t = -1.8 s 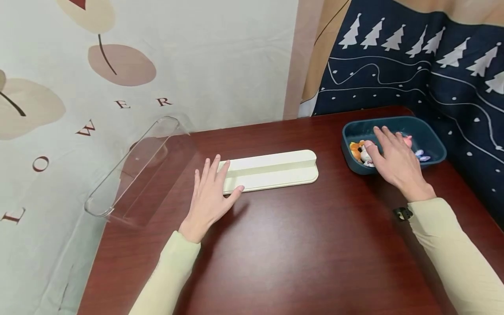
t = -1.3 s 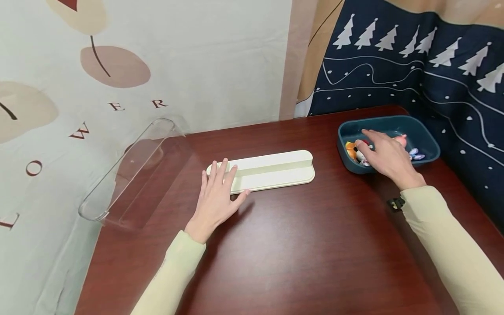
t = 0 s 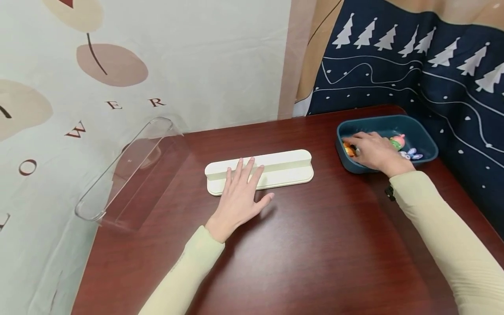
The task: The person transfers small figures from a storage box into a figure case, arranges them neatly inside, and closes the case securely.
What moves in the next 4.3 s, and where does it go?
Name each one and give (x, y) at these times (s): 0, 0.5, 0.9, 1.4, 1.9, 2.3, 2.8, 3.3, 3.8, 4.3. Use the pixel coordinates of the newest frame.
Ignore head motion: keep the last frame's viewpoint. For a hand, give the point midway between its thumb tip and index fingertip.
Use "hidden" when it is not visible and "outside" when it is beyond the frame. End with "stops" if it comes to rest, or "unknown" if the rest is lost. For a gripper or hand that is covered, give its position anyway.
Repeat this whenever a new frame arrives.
orange and yellow figure with red-tipped tail: (349, 149) (351, 148) (352, 147) (356, 145) (362, 139) (365, 135) (359, 128) (323, 135) (292, 149) (280, 160)
left hand: (261, 180) (237, 171) (204, 164) stops
right hand: (341, 148) (342, 148) (342, 147) (347, 145) (356, 137) (362, 131) (361, 121) (323, 131) (292, 148) (277, 160)

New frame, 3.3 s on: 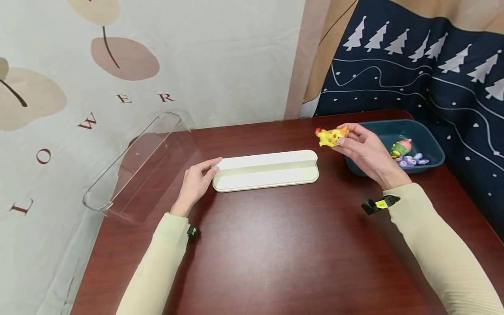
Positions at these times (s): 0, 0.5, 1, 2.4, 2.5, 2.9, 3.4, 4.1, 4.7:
orange and yellow figure with red-tipped tail: (332, 136) (302, 149) (289, 159) (241, 185) (241, 185) (251, 179) (287, 164) (314, 163) (307, 164)
right hand: (331, 133) (300, 148) (284, 159) (231, 187) (231, 187) (244, 178) (277, 164) (303, 166) (300, 165)

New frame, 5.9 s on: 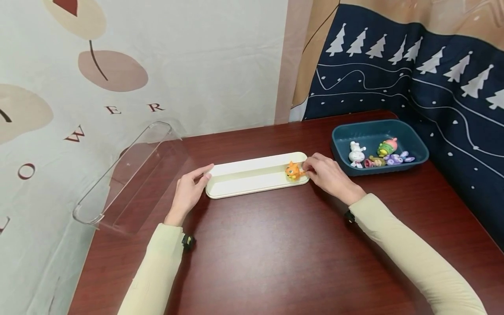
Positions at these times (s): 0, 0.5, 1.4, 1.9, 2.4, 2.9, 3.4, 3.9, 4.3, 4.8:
right hand: (298, 173) (298, 173) (293, 174) (293, 169) (285, 170) (286, 170) (315, 151) (352, 134) (364, 135) (354, 146)

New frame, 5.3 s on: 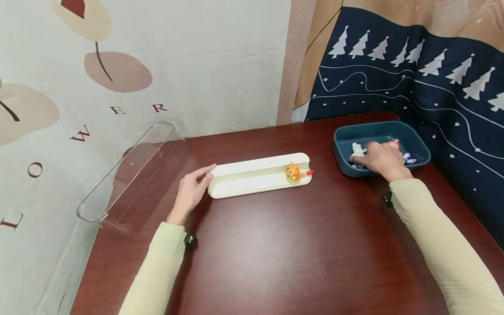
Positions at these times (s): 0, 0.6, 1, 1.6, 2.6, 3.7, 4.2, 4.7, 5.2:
white rabbit figure: (358, 154) (358, 143) (355, 141) (354, 138) (341, 141) (290, 156) (278, 168) stops
right hand: (353, 159) (352, 143) (348, 141) (347, 135) (337, 138) (286, 152) (270, 165) stops

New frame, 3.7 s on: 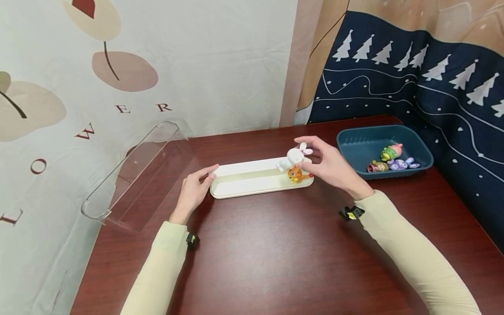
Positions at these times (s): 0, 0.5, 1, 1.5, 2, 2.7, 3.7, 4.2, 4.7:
white rabbit figure: (294, 157) (281, 169) stops
right hand: (289, 153) (273, 166) (270, 169) (270, 168) (269, 167) (269, 168) (270, 166) (294, 153) (352, 128)

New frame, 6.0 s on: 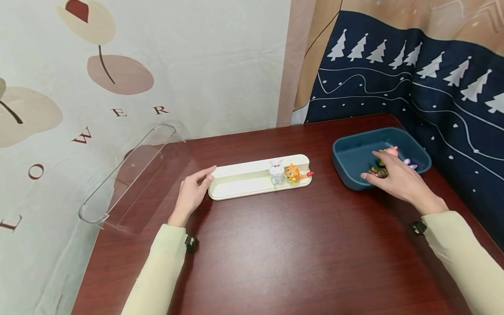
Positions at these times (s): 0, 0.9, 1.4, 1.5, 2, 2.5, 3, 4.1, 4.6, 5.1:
pink and green figure: (390, 154) (387, 157) (377, 159) (374, 159) (374, 157) (372, 156) (374, 150) (355, 149) (336, 153) (312, 159)
right hand: (361, 164) (380, 150) (361, 158) (358, 158) (361, 156) (363, 156) (367, 147) (350, 144) (330, 147) (305, 154)

